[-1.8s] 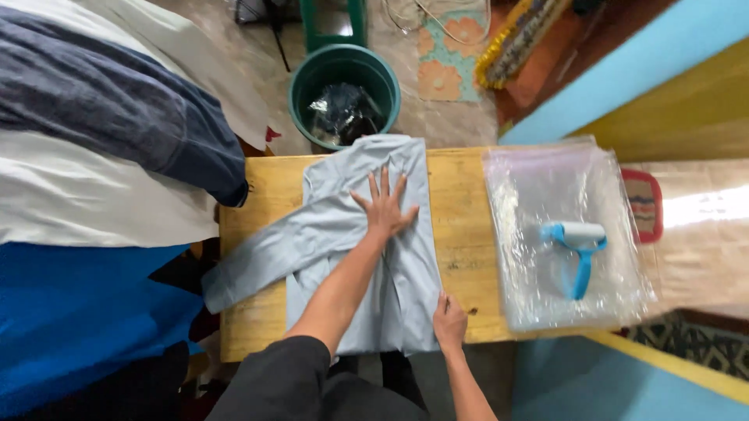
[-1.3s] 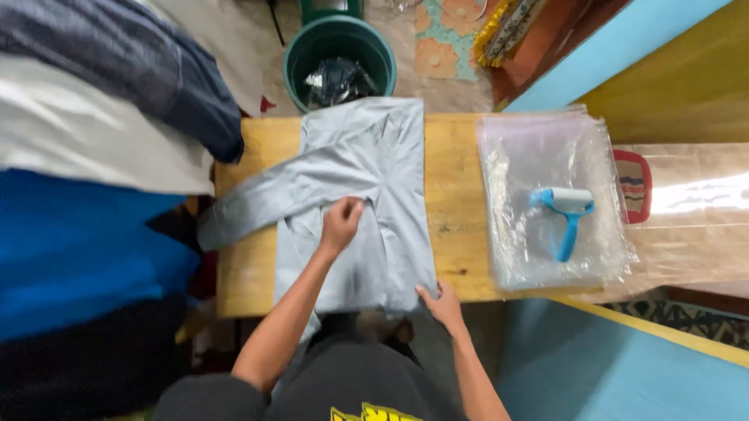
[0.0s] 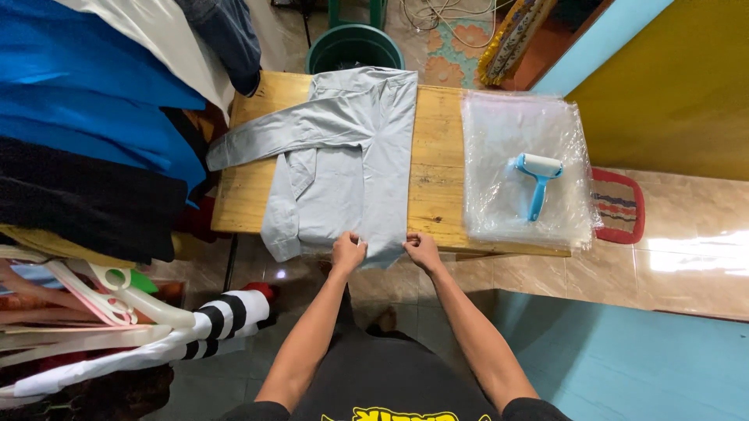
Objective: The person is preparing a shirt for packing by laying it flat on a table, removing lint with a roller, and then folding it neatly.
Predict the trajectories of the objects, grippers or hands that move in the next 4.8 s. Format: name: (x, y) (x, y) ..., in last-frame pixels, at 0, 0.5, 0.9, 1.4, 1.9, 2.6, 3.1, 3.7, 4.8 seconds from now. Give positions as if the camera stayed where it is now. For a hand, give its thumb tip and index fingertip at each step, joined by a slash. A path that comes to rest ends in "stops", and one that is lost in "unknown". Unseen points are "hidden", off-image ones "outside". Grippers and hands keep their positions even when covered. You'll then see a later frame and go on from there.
blue lint roller: (541, 181) (541, 181) (541, 181) (541, 181) (541, 181) (539, 180) (541, 180) (423, 132) (368, 130)
left hand: (367, 245)/(359, 242) (351, 274)/(343, 271) (356, 257)/(348, 255) (333, 230)/(328, 225) (296, 153)/(294, 146) (341, 186)/(342, 180) (263, 136)/(246, 124) (251, 141)/(244, 144) (372, 134)/(377, 146)
right hand: (404, 245)/(406, 235) (406, 259)/(412, 257) (404, 241)/(409, 246) (408, 229)/(412, 237) (402, 170)/(416, 155) (518, 195)/(549, 191) (531, 192)/(540, 198) (416, 144)/(415, 148) (380, 182)/(392, 162)

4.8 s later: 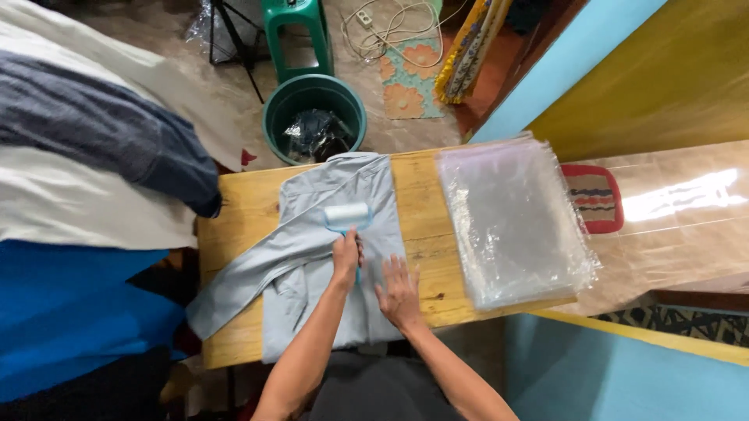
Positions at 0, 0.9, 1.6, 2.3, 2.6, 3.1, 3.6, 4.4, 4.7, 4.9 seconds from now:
blue lint roller: (349, 229) (372, 204) (293, 226) (333, 197) (263, 240) (256, 252) (229, 254) (398, 268) (387, 240) (378, 183)
left hand: (354, 230)/(362, 240) (369, 208)/(375, 219) (285, 226)/(289, 240) (328, 196)/(318, 206) (259, 238)/(252, 252) (265, 261)/(263, 273) (238, 264)/(244, 273) (402, 277)/(404, 279) (389, 247)/(390, 249) (382, 188)/(379, 188)
right hand: (375, 285)/(382, 262) (376, 294)/(378, 265) (359, 185)/(364, 167) (373, 197)/(372, 173) (373, 197)/(373, 173) (333, 205)/(353, 181) (340, 188)/(357, 163) (392, 345)/(398, 317) (382, 326)/(387, 292) (379, 319)/(386, 290)

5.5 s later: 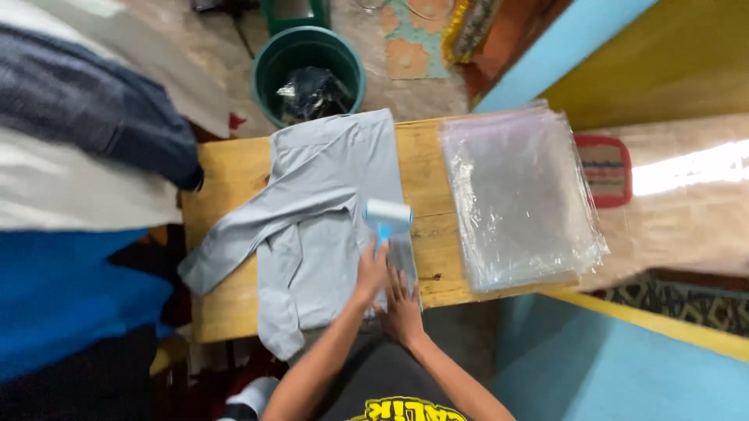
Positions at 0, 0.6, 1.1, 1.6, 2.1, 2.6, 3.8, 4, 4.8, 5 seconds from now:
blue lint roller: (385, 226) (378, 233) (396, 343) (339, 289) (285, 201) (289, 182) (371, 296) (371, 346) (395, 292) (407, 271)
left hand: (386, 243)/(382, 237) (385, 245)/(389, 258) (399, 356)/(406, 365) (347, 316)/(341, 327) (292, 225)/(285, 223) (301, 209)/(289, 207) (371, 308)/(376, 318) (372, 360)/(380, 363) (390, 313)/(399, 312) (412, 302)/(409, 293)
right hand: (374, 303)/(382, 274) (428, 335)/(418, 325) (453, 354)/(448, 340) (401, 266)/(395, 255) (361, 205)/(368, 180) (380, 232)/(387, 205) (399, 312)/(404, 322) (399, 317)/(405, 316) (409, 352)/(415, 335) (428, 305)/(426, 294)

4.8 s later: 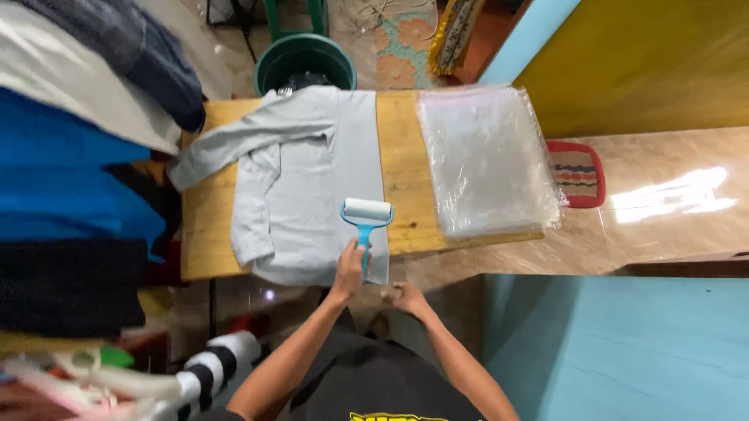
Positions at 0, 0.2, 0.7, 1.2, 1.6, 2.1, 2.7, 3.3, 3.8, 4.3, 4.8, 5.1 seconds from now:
light gray long-sleeved shirt: (311, 181) (311, 181) (311, 181) (306, 180) (311, 180) (314, 183) (319, 188) (309, 164) (316, 190) stops
blue lint roller: (365, 226) (375, 200) (468, 165) (501, 181) stops
left hand: (361, 246)/(370, 248) (379, 228)/(377, 224) (347, 201)/(341, 176) (312, 214)/(302, 192) (319, 248)/(306, 224) (244, 186)/(237, 177) (216, 186)/(212, 190) (300, 223)/(296, 216) (376, 267)/(380, 257) (345, 212)/(333, 208) (331, 193)/(324, 196) (335, 186)/(330, 186)
right hand: (381, 298)/(388, 287) (395, 236)/(395, 234) (462, 188)/(473, 190) (504, 191)/(514, 191) (352, 206)/(357, 177) (351, 224)/(358, 200) (361, 132)/(352, 108) (351, 127)/(355, 133) (382, 235)/(381, 232) (376, 242)/(378, 243) (374, 143)/(379, 140) (366, 117)/(367, 122)

